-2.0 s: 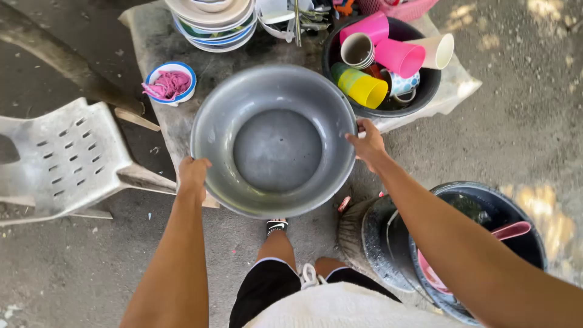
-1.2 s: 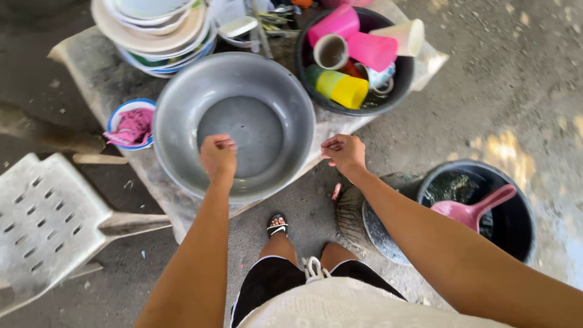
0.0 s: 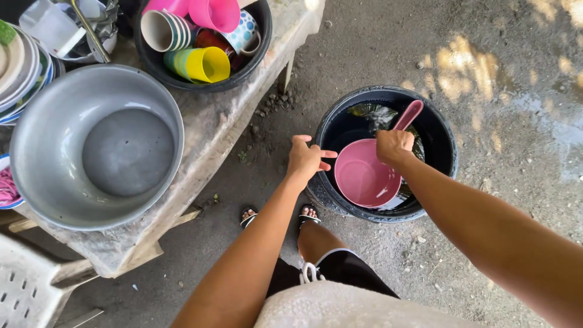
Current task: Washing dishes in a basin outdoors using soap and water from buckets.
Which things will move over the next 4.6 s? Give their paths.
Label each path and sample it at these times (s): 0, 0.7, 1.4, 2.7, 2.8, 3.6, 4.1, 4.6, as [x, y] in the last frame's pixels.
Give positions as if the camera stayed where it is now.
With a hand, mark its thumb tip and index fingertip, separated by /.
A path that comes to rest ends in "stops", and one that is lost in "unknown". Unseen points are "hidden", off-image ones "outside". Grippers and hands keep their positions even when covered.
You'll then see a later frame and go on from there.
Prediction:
pink water dipper: [369, 170] [374, 160] [376, 132] [83, 146] [125, 136] [404, 167] [386, 153] [367, 169]
left hand: [313, 145]/[307, 135] [327, 149]/[330, 144] [300, 138]/[306, 140] [145, 127]/[155, 147] [176, 126]/[179, 141] [326, 141]/[323, 146] [273, 142]/[247, 121] [138, 169]/[151, 188]
right hand: [385, 146]/[384, 145] [405, 152]/[413, 162] [375, 161]/[381, 161] [177, 180]/[193, 175] [201, 177]/[216, 170] [374, 161]/[378, 165] [340, 117]/[331, 121] [190, 153]/[206, 169]

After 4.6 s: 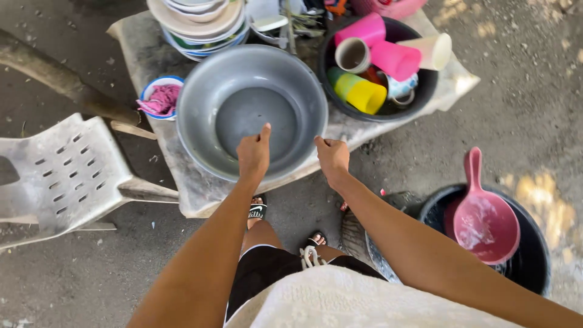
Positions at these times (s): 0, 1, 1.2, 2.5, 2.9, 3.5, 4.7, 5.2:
small white bowl with blue rim: [163, 97] [184, 117] [178, 115] [228, 87] [235, 87] [240, 96] [222, 97] [158, 88]
pink dishcloth: [161, 100] [184, 119] [175, 117] [229, 62] [233, 72] [230, 101] [217, 87] [249, 104]
left hand: [269, 127]/[265, 147] [181, 133]/[182, 137] [177, 126]/[171, 128] [220, 107]/[217, 104] [223, 104]/[222, 105] [226, 106]/[223, 105] [211, 102]/[211, 109] [157, 106]/[149, 113]
right hand: [317, 138]/[321, 157] [237, 136]/[243, 142] [229, 134]/[234, 140] [246, 58]/[234, 42] [243, 66]/[237, 61] [242, 113]/[223, 91] [226, 93]/[210, 73] [254, 79]/[256, 83]

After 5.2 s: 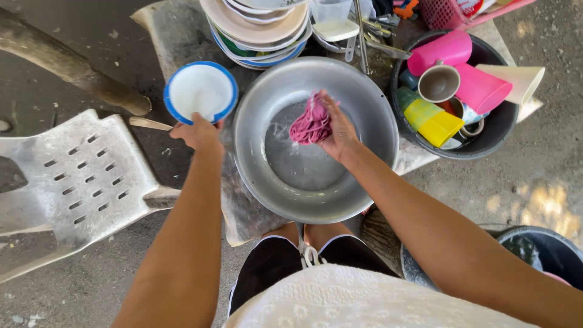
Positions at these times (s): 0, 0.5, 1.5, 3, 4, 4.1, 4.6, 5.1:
large gray basin: [316, 141] [316, 141] [322, 139] [331, 133] [328, 131] [326, 133] [336, 129] [331, 132]
small white bowl with blue rim: [201, 93] [224, 96] stops
pink dishcloth: [311, 122] [327, 125] [327, 187] [346, 133] [325, 129] [304, 139] [245, 93] [252, 81]
left hand: [198, 113]/[186, 119] [219, 115]/[207, 121] [254, 155]/[241, 147] [250, 139]/[233, 108] [233, 125]/[228, 102] [232, 129]/[232, 106] [239, 121]/[232, 109] [249, 135]/[230, 112]
right hand: [324, 96]/[318, 97] [352, 105]/[339, 111] [320, 202]/[325, 180] [337, 147]/[344, 118] [317, 150]/[314, 122] [294, 161]/[292, 136] [242, 113]/[235, 77] [266, 93]/[244, 77]

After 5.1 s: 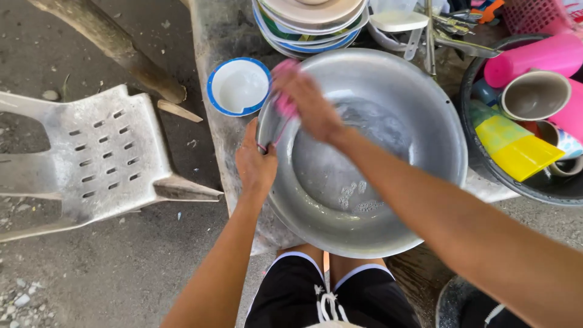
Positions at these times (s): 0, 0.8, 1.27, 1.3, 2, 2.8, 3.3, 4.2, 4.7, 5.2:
large gray basin: [363, 153] [359, 140] [365, 143] [368, 143] [326, 146] [363, 155] [362, 151] [379, 180] [433, 203] [454, 226]
pink dishcloth: [285, 87] [326, 169] [379, 120] [375, 120] [364, 116] [323, 128] [336, 187] [344, 254] [363, 271] [376, 288]
left hand: [272, 144]/[257, 117] [273, 137]/[257, 106] [275, 135]/[259, 102] [276, 135]/[261, 102] [354, 185]/[364, 161] [277, 159]/[257, 137] [283, 163]/[273, 157] [309, 215]/[294, 178] [375, 219]/[373, 177] [395, 235]/[406, 180]
right hand: [298, 102]/[277, 82] [319, 200]/[313, 160] [342, 127]/[362, 103] [337, 127]/[358, 96] [357, 134]/[349, 113] [317, 141]/[318, 114] [320, 209]/[326, 178] [342, 261]/[340, 243] [353, 256]/[356, 241] [360, 274]/[369, 257]

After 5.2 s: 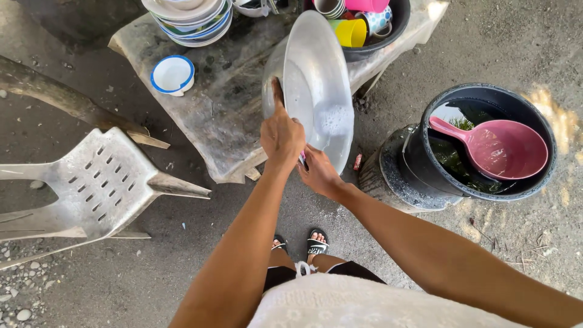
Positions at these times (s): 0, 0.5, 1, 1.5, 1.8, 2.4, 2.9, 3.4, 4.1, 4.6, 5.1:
large gray basin: [312, 93] [334, 106] [343, 134] [259, 110] [246, 113] [247, 98] stops
pink water dipper: [504, 149] [504, 149] [504, 149] [504, 149] [504, 149] [504, 149] [504, 149] [504, 149] [504, 149] [502, 165] [497, 159]
pink dishcloth: [302, 159] [367, 106] [392, 111] [256, 129] [249, 152] [236, 123] [163, 112] stops
left hand: [290, 119]/[269, 80] [288, 119]/[286, 124] [283, 155]/[288, 162] [197, 128]/[217, 137] [222, 156]/[222, 162] [203, 146]/[209, 143] [203, 118]/[203, 121] [230, 76]/[258, 67] [379, 101]/[375, 106] [384, 121]/[390, 114] [375, 118]/[379, 116]
right hand: [296, 165]/[295, 151] [338, 113]/[338, 105] [368, 105]/[366, 107] [257, 155]/[256, 118] [264, 161]/[239, 153] [232, 127]/[234, 114] [208, 103]/[213, 102] [252, 90]/[272, 77] [392, 108]/[403, 98] [452, 159]/[448, 160] [469, 151]/[455, 149]

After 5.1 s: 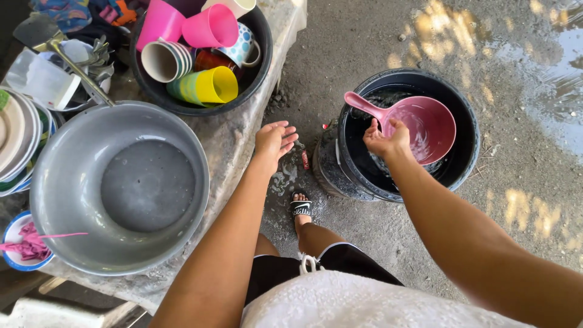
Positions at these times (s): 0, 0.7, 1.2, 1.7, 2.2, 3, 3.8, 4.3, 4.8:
pink water dipper: [418, 129] [425, 124] [437, 128] [404, 89] [81, 114] outside [35, 149] [57, 111] [378, 137]
left hand: [282, 131]/[287, 124] [284, 127]/[290, 121] [262, 108]/[256, 97] [285, 136]/[289, 135] [187, 197]/[203, 184] [141, 196]/[135, 186] [153, 175]/[160, 165] [191, 166]/[193, 161] [228, 156]/[229, 157]
right hand: [391, 120]/[377, 121] [408, 109]/[392, 107] [417, 134]/[413, 129] [389, 128]/[385, 129] [186, 136]/[183, 129] [128, 176]/[114, 169] [116, 173]/[98, 166] [149, 149]/[146, 136] [336, 117]/[342, 115]

